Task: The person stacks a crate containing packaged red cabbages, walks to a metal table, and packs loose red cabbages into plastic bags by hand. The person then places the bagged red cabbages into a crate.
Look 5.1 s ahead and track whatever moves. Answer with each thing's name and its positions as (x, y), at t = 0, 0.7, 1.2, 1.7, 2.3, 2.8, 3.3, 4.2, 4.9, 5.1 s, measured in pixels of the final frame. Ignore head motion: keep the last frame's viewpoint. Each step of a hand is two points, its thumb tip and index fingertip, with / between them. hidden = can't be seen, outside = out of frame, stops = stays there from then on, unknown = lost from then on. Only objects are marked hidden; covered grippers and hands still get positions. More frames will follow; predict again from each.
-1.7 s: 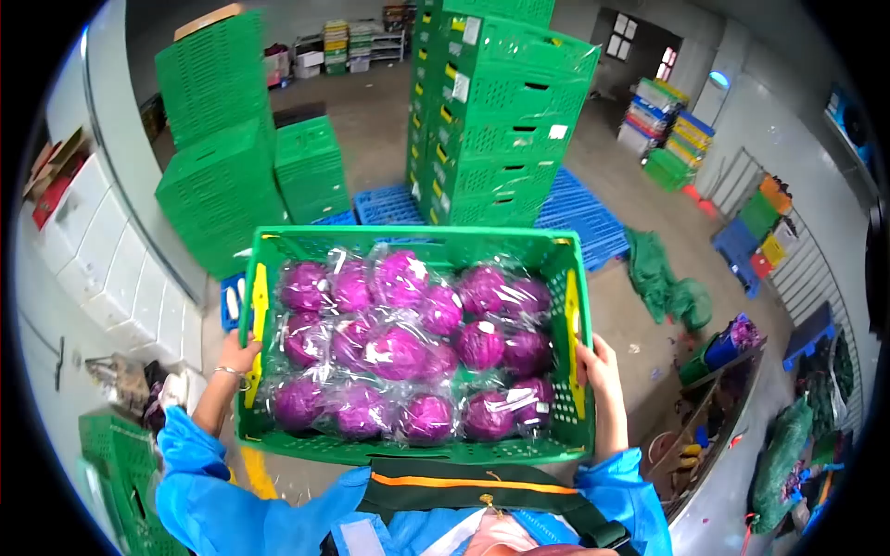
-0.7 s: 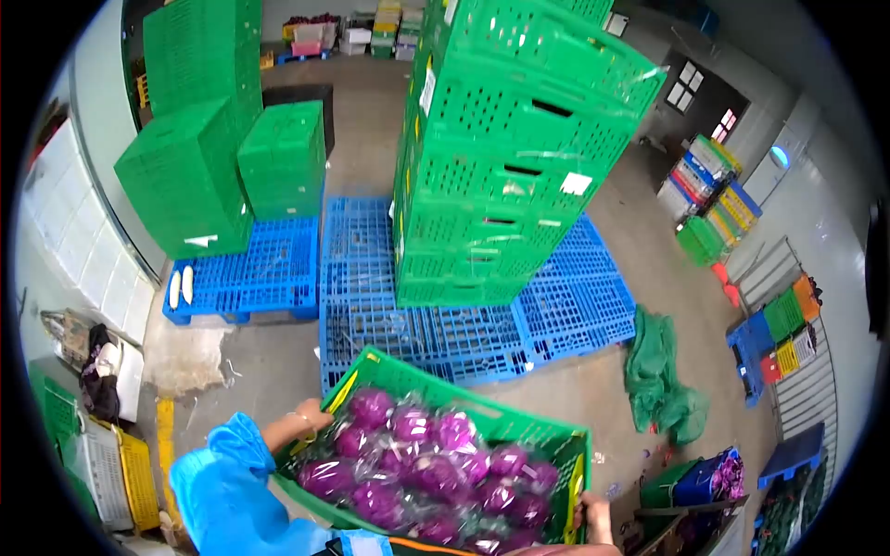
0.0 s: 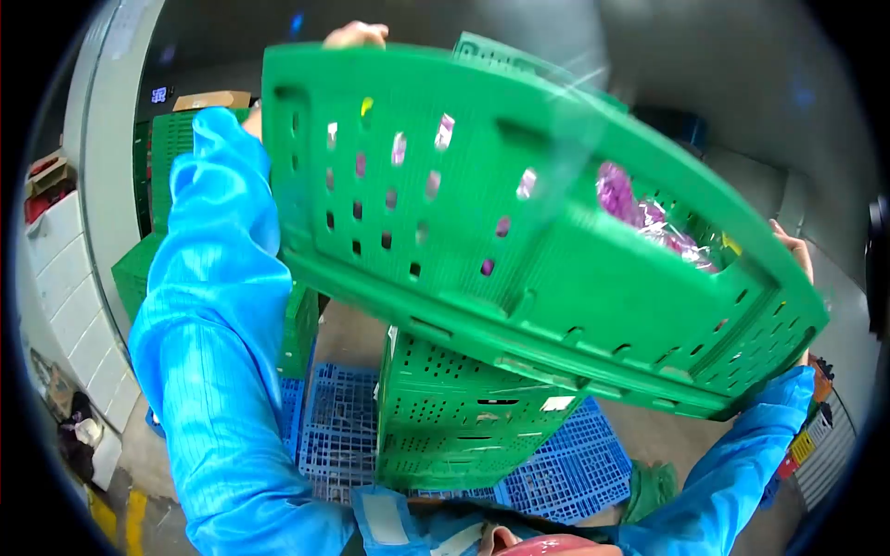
green crate of bagged red cabbages: (535, 236) (479, 255) (429, 275) (366, 299) (356, 293) (355, 295) (354, 297) (293, 279) hidden hidden
left hand: (369, 65)/(377, 44) (359, 69)/(375, 75) unknown
right hand: (778, 249)/(775, 231) (760, 229)/(760, 224) unknown

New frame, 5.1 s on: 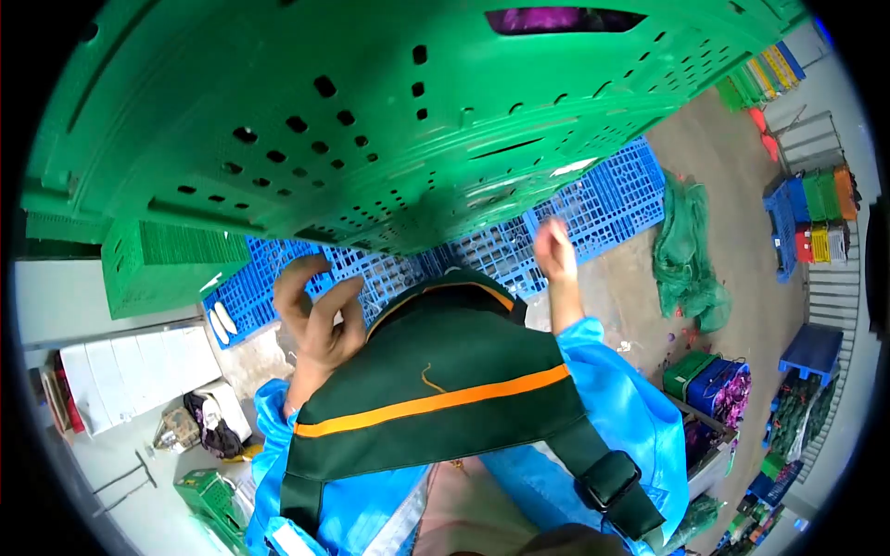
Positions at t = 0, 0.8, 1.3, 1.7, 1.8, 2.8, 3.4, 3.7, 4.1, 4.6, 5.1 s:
green folding crate: hidden hidden (148, 290) (148, 290) (152, 285) (149, 363) (265, 521) outside outside outside outside
left hand: (342, 295)/(353, 282) (436, 339)/(435, 327) (285, 360)/(281, 349) (224, 344)/(222, 339) (195, 326)/(192, 323) (188, 394)/(185, 392) (250, 505)/(249, 509) outside outside outside outside
right hand: (547, 230)/(548, 228) (548, 207)/(548, 211) (400, 263)/(406, 260) (173, 253)/(168, 254) (147, 246)/(140, 243) (166, 365)/(156, 369) (246, 502)/(246, 519) outside outside outside outside

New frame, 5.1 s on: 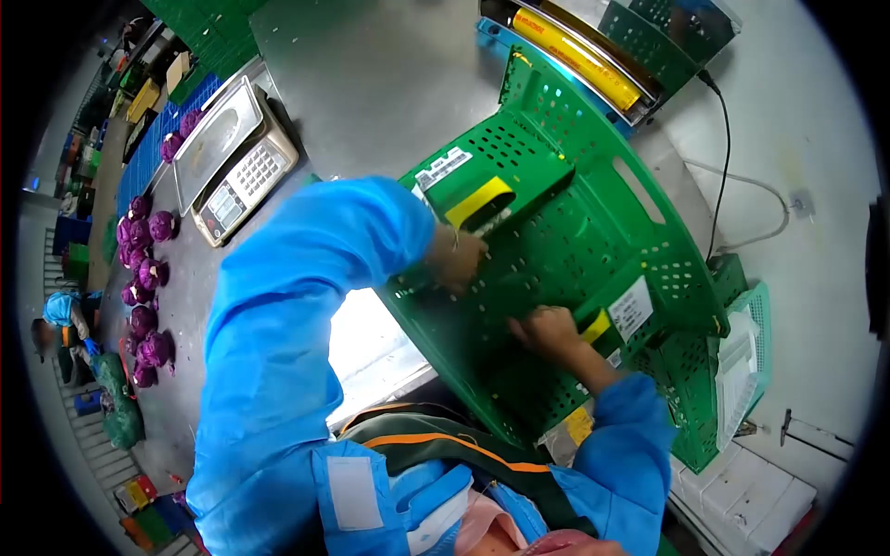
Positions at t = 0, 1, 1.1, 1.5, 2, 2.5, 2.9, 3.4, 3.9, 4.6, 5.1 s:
green folding crate: (556, 264) (462, 240) stops
red cabbage: hidden (151, 359) (151, 359) (151, 359) (152, 342) (185, 391) stops
red cabbage: hidden (145, 313) (145, 313) (145, 313) (145, 313) (145, 313) (143, 293) (149, 370) stops
red cabbage: hidden (159, 305) (159, 305) (159, 305) (156, 297) (176, 345) stops
red cabbage: (172, 283) (172, 283) (172, 283) (172, 283) (172, 281) (190, 354) stops
red cabbage: (163, 225) (163, 225) (163, 225) (163, 225) (163, 225) (163, 225) (159, 242) (155, 264) (194, 297) stops
red cabbage: hidden hidden hidden (146, 279) (146, 279) (146, 279) (146, 279) (151, 299) (183, 341) stops
red cabbage: hidden hidden hidden (143, 263) (143, 263) (143, 263) (149, 244) (173, 368) stops
red cabbage: hidden hidden hidden (133, 283) (133, 283) (133, 283) (133, 283) (136, 271) (158, 273) (173, 316) (172, 320)
red cabbage: hidden (181, 168) (181, 168) (181, 168) (181, 168) (181, 168) (181, 168) (178, 206) (178, 246) (185, 279) (185, 279)
right hand: (520, 339)/(535, 338) (265, 404)/(245, 389) (238, 408)/(223, 396) (183, 346)/(173, 341) (151, 296)/(156, 284) (140, 275)/(146, 260) (158, 235)/(159, 208) (136, 259)/(138, 249) (155, 270)/(158, 262) (164, 294)/(175, 285) (163, 232)/(175, 228)

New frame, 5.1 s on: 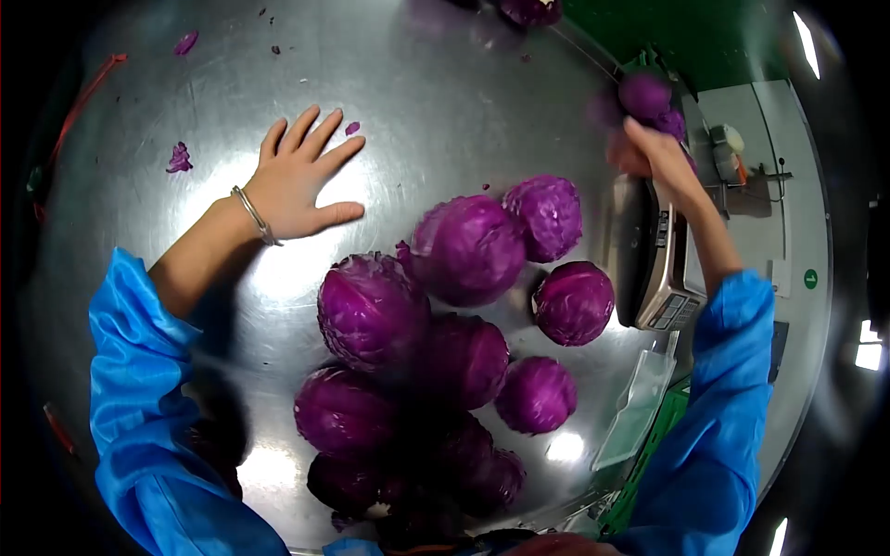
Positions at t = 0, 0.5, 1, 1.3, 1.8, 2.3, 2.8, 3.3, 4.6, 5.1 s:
red cabbage: hidden hidden hidden hidden outside outside (491, 103) (503, 182) (643, 524) (630, 555)
red cabbage: (528, 10) (517, 0) (531, 44) (633, 308) stops
red cabbage: outside outside outside outside (426, 145) (437, 157) (399, 172) (373, 215) (408, 331) (408, 331)
left hand: (356, 208)/(354, 134) (355, 226)/(361, 149) (364, 226)/(360, 136) (349, 195)/(316, 99) (344, 204)/(329, 112) (345, 199)/(337, 111) (322, 169)/(317, 93) (354, 225)/(345, 165) outside outside/(664, 546)
right hand: (627, 123)/(614, 141) (513, 36)/outside (523, 31)/(531, 22) outside (513, 61)/(511, 21) (566, 46)/(524, 17) (631, 44)/(600, 47) (500, 195)/(513, 129) (685, 479)/(643, 468) (647, 522)/(625, 520)

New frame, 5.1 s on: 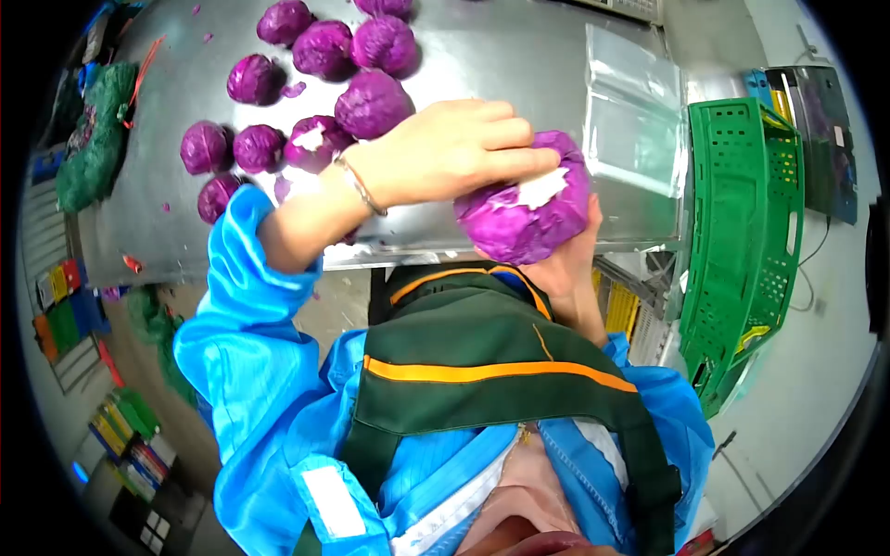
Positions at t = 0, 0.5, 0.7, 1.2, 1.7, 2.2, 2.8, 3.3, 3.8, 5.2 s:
red cabbage: (524, 199) (706, 166) (722, 174) (709, 225) (696, 253) (523, 131) (523, 131) (523, 131) (523, 131) (513, 212)
clear plastic bag: hidden (688, 111) (688, 111) (688, 111) (672, 114) (599, 106) (580, 125) (595, 239) (564, 276) (520, 207)
left hand: (511, 181)/(560, 153) (684, 207)/(666, 166) (707, 197)/(695, 180) (637, 137)/(635, 132) (622, 140)/(629, 134) (561, 193)/(599, 155) (496, 105)/(535, 57) (522, 229)/(511, 243) (513, 222)/(512, 231) (447, 140)/(447, 156)
right hand: (591, 179)/(535, 160) (734, 208)/(693, 157) (738, 216)/(707, 162) (731, 240)/(699, 210) (715, 272)/(699, 236) (637, 197)/(621, 180) (614, 133)/(589, 135) (635, 293)/(616, 283) (580, 297)/(575, 284) (588, 141)/(589, 152)

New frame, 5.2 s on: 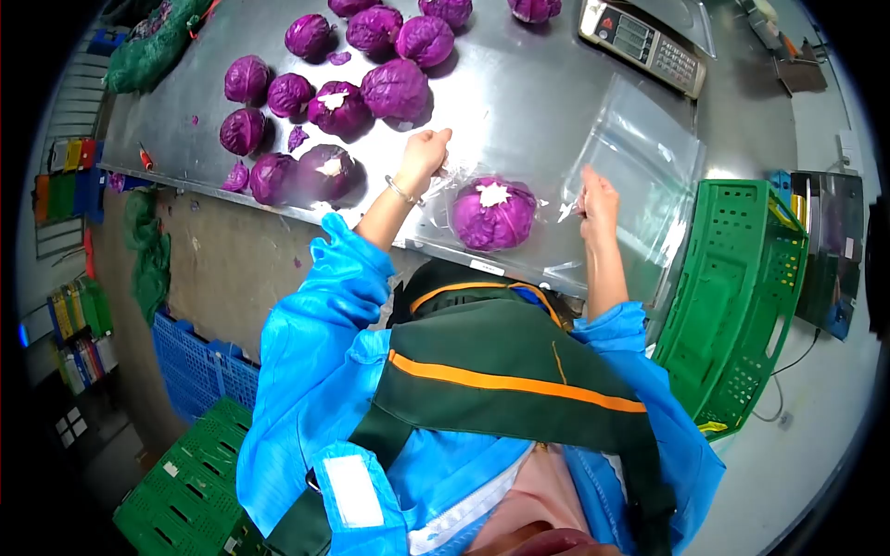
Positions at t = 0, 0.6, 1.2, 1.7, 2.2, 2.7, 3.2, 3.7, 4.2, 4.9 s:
red cabbage: (492, 214) (499, 232) (636, 265) (802, 243) (776, 216) (782, 225) (782, 225) (782, 225) hidden hidden
clear plastic bag: (501, 211) (493, 230) (615, 259) (792, 243) (770, 219) (782, 229) (782, 229) hidden hidden hidden
clear plastic bag: (637, 174) (637, 174) (637, 174) (637, 174) (621, 150) (597, 141) (511, 158) (554, 203) (491, 150) (484, 163)
red cabbage: (534, 7) (534, 7) (534, 7) (534, 7) (534, 7) (534, 7) (530, 1) (622, 155) (495, 141) (495, 141)
red cabbage: (338, 108) (338, 108) (338, 108) (338, 108) (338, 108) (338, 108) (338, 108) (338, 108) (338, 108) (349, 138)
left hand: (452, 132)/(448, 147) (487, 196)/(502, 181) (630, 201)/(621, 199) (774, 274)/(782, 240) (596, 167)/(603, 159) (587, 168)/(602, 156) (496, 205)/(503, 190) (501, 223)/(518, 195) (497, 197)/(503, 141) (500, 203)/(506, 188)
right hand: (586, 171)/(585, 183) (554, 223)/(544, 208) (643, 264)/(623, 244) (783, 255)/(771, 228) (781, 237)/(773, 232) (689, 310)/(684, 296) outside (650, 142)/(616, 123) (580, 278)/(576, 273) (370, 144)/(333, 118)

